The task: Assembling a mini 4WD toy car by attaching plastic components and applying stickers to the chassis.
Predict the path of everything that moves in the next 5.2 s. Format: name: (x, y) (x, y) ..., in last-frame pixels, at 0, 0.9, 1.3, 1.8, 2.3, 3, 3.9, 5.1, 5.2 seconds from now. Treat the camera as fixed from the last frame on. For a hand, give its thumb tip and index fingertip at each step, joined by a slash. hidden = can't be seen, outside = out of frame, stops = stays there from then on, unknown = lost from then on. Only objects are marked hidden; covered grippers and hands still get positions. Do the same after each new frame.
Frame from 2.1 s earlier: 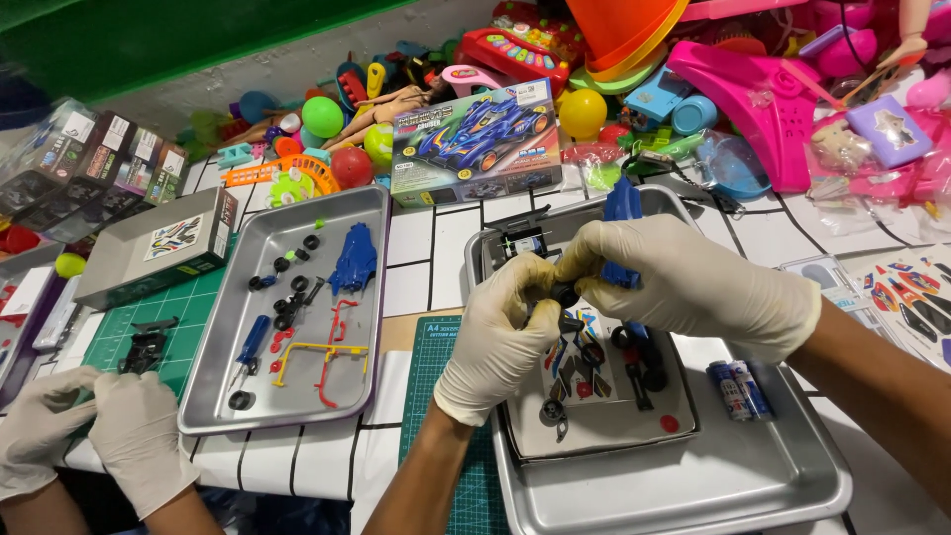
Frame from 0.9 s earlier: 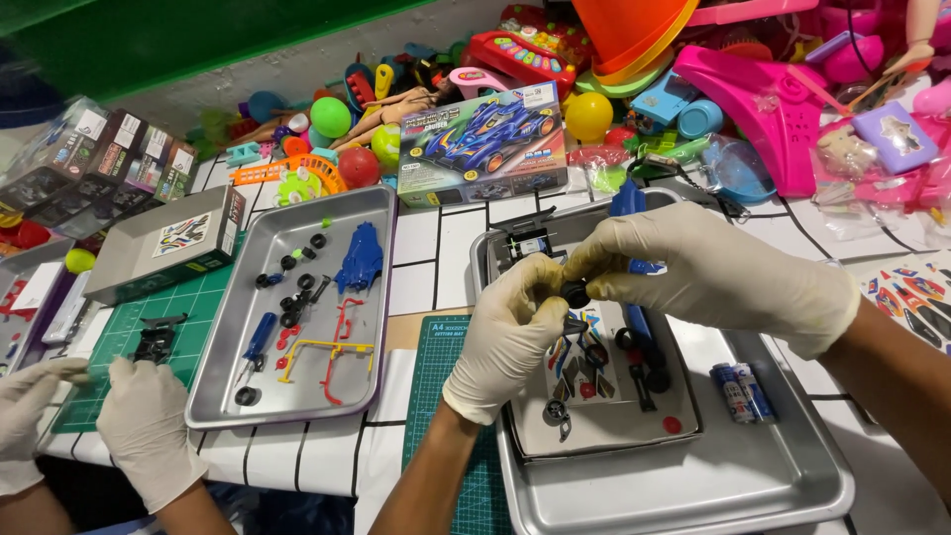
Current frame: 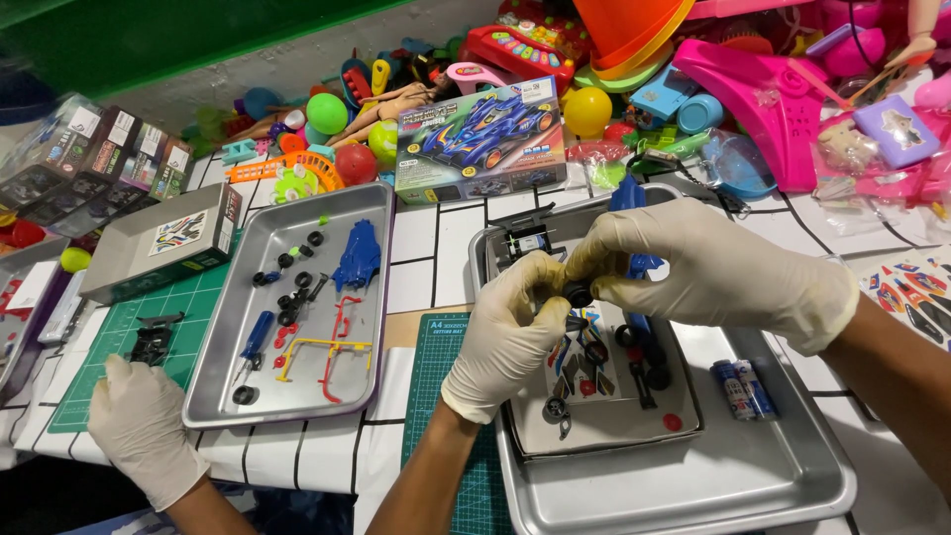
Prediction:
small black toy wheel: (578, 293) (570, 291) (572, 293) (564, 273) (559, 273) (551, 262) (564, 252) stops
left hand: (558, 302)/(576, 290) (551, 304)/(578, 281) (552, 301)/(566, 291) (551, 286)/(557, 274) (547, 288)/(564, 259) (554, 277)/(552, 250) (538, 297)/(555, 235) (547, 301)/(559, 238) (548, 304)/(560, 238)
right hand: (600, 290)/(576, 275) (603, 286)/(571, 263) (589, 290)/(567, 270) (582, 302)/(557, 241) (632, 239)/(542, 249) (576, 275)/(563, 229) (571, 257)/(560, 226) (570, 265)/(567, 237) (568, 264)/(569, 236)

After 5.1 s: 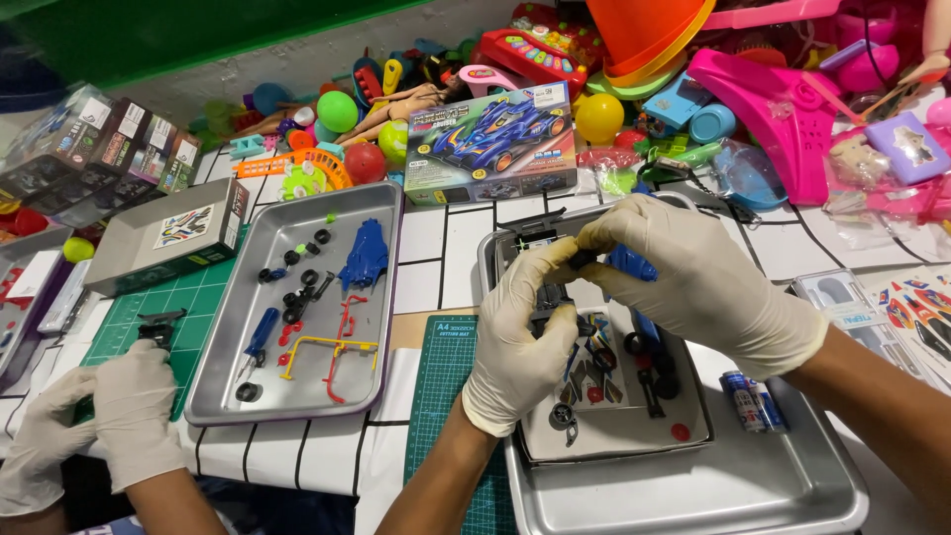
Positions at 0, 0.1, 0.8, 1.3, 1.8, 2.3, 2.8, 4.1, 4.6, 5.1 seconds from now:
black toy car chassis: (548, 279) (549, 279) (550, 279) (546, 279) (546, 279) (553, 267) (542, 255) (563, 258) stops
small black toy wheel: (581, 259) (582, 259) (569, 264) (592, 241) (598, 260) (609, 233) (603, 221) stops
left hand: (560, 306)/(575, 243) (561, 308)/(575, 242) (551, 266)/(563, 247) (521, 251)/(524, 237) (531, 282)/(508, 263) (532, 275)/(520, 258) (519, 266)/(501, 208) (536, 269)/(520, 203) (533, 265)/(519, 200) (531, 269)/(522, 210)
right hand: (583, 270)/(582, 242) (581, 269)/(584, 241) (575, 286)/(573, 242) (593, 255)/(579, 220) (595, 280)/(587, 247) (603, 254)/(594, 224) (601, 240)/(592, 205) (598, 229)/(593, 193) (592, 230)/(589, 197) (588, 231)/(584, 207)

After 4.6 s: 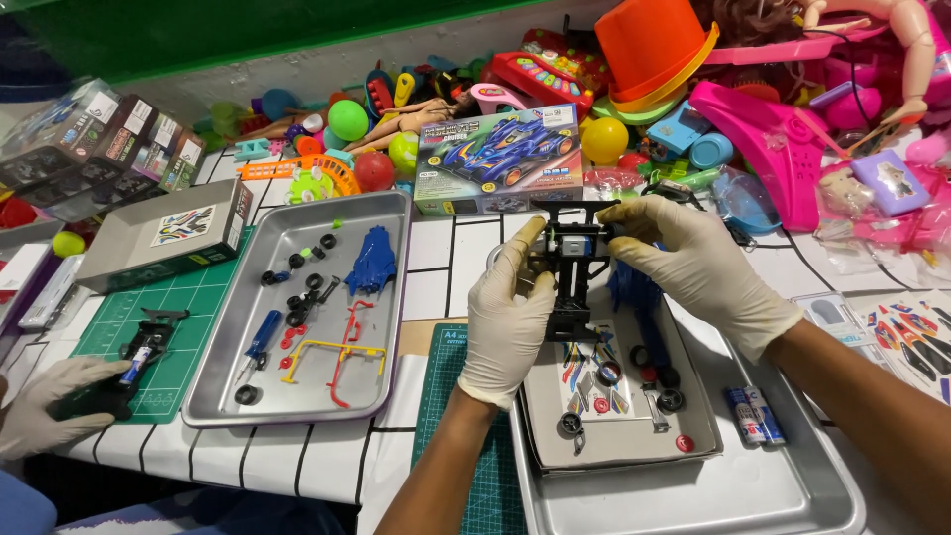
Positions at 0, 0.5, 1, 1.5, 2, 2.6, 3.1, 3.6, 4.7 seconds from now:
black toy car chassis: (572, 270) (571, 272) (569, 273) (578, 286) (590, 284) (596, 281) (599, 273) (597, 271) (589, 288)
small black toy wheel: (612, 233) (614, 237) (611, 239) (603, 232) (594, 229) (600, 223) (604, 221) (600, 219) (592, 233)
left hand: (546, 277)/(536, 213) (543, 281)/(536, 224) (553, 274)/(539, 215) (563, 266)/(548, 243) (584, 271)/(561, 244) (582, 272)/(567, 240) (580, 270)/(567, 238) (577, 270)/(561, 239) (577, 270)/(563, 220)
right hand: (603, 246)/(600, 214) (599, 247)/(595, 223) (600, 242)/(591, 221) (595, 245)/(595, 213) (580, 280)/(592, 209) (586, 274)/(596, 203) (590, 274)/(597, 203) (590, 276)/(595, 202) (576, 288)/(590, 213)

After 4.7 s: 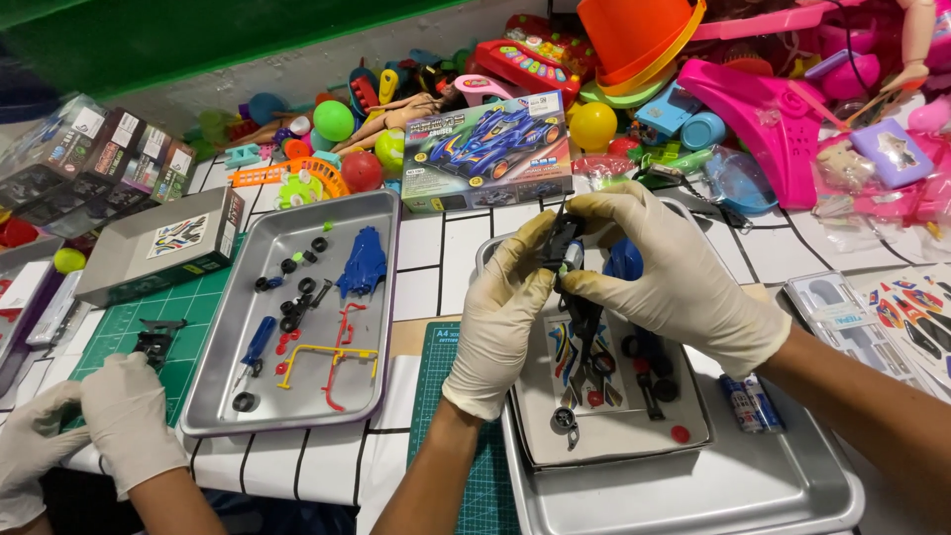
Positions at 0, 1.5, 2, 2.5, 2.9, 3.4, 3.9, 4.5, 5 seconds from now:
black toy car chassis: (574, 282) (516, 259) (530, 263) (526, 263) (518, 258) stops
small black toy wheel: (574, 226) (492, 221) (496, 230) stops
axle with two black wheels: (582, 391) (596, 359) (604, 356) (597, 303) (576, 274) (567, 274) (569, 278) stops
left hand: (561, 264)/(545, 213) (497, 266)/(466, 204) (471, 286)/(488, 215) (489, 269)/(487, 217) (573, 286)/(583, 262) (567, 283)/(581, 255) (572, 289)/(575, 255) (574, 290)/(568, 261) (564, 285)/(559, 257)
right hand: (562, 283)/(573, 206) (605, 355)/(573, 346) (620, 370)/(607, 348) (599, 325)/(589, 304) (584, 295)/(571, 252) (576, 293)/(570, 259) (584, 280)/(571, 248) (583, 287)/(573, 252) (592, 275)/(574, 224)

